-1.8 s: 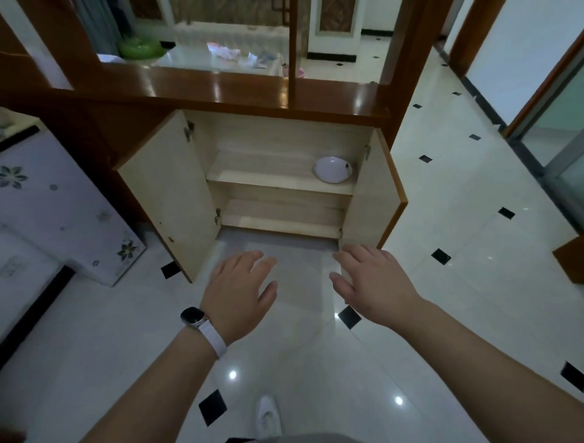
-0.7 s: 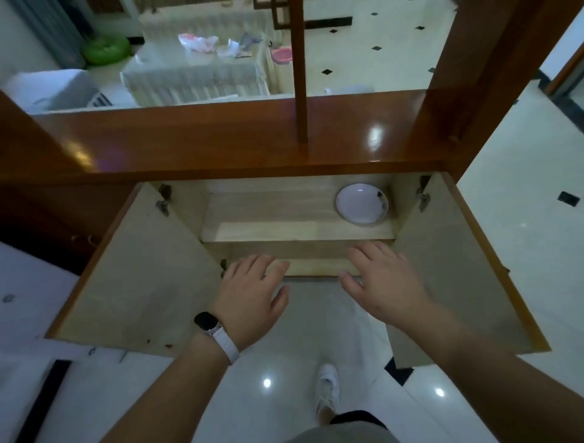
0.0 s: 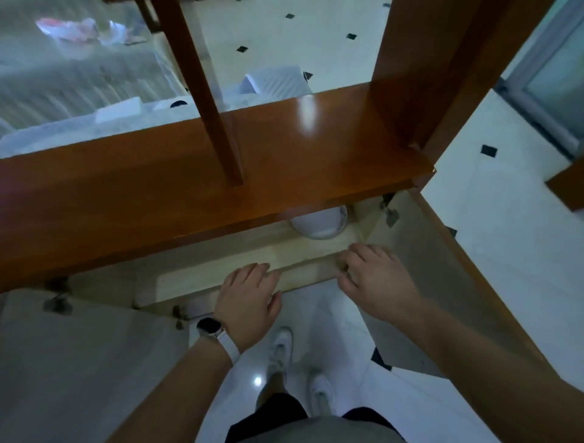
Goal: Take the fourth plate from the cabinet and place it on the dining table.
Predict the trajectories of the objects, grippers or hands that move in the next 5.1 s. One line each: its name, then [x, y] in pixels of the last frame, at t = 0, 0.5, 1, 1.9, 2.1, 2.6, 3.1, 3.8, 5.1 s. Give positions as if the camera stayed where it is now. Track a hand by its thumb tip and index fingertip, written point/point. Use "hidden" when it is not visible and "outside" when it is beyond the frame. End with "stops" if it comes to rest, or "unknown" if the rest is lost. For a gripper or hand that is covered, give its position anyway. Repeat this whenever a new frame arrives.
white plate with cartoon print: [319, 220] [319, 220] [319, 220] [319, 222] [319, 230] [323, 272] [365, 279] [554, 291] hidden
left hand: [275, 295]/[273, 278] [289, 262]/[288, 253] [292, 239]/[287, 234] [299, 234]/[301, 227] [301, 244]/[297, 232] [299, 292]/[294, 268] [328, 305]/[321, 265] [469, 286]/[491, 245] unknown
right hand: [341, 274]/[346, 261] [333, 260]/[341, 252] [332, 242]/[341, 240] [334, 240]/[338, 233] [336, 249]/[341, 241] [347, 296]/[353, 285] [395, 317]/[403, 292] [565, 371]/outside unknown

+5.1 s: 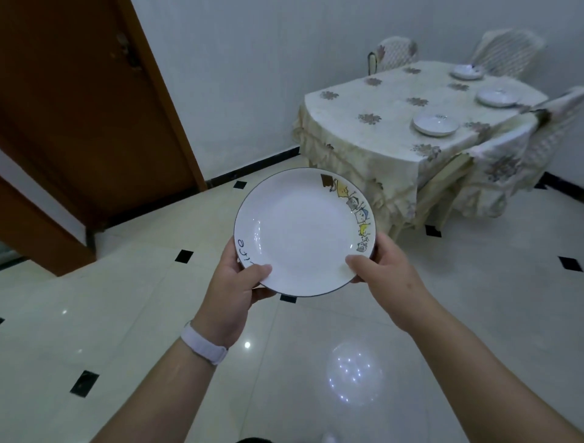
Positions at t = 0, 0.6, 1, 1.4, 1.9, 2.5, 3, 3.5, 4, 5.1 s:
white plate with cartoon print: [305, 232] [253, 163] [226, 121] [237, 106] [264, 66] [272, 55] [277, 39] [301, 50] [334, 51] [358, 83]
left hand: [268, 271]/[265, 232] [228, 184]/[227, 162] [202, 138]/[202, 117] [217, 119]/[218, 103] [249, 77]/[249, 66] [257, 63]/[261, 55] [263, 46]/[269, 39] [287, 57]/[294, 49] [320, 57]/[327, 50] [345, 83]/[353, 79]
right hand: [349, 260]/[342, 236] [283, 181]/[278, 166] [248, 137]/[248, 126] [255, 118]/[255, 110] [279, 76]/[279, 68] [282, 62]/[285, 57] [282, 47]/[286, 42] [303, 57]/[309, 53] [334, 57]/[340, 52] [356, 89]/[364, 89]

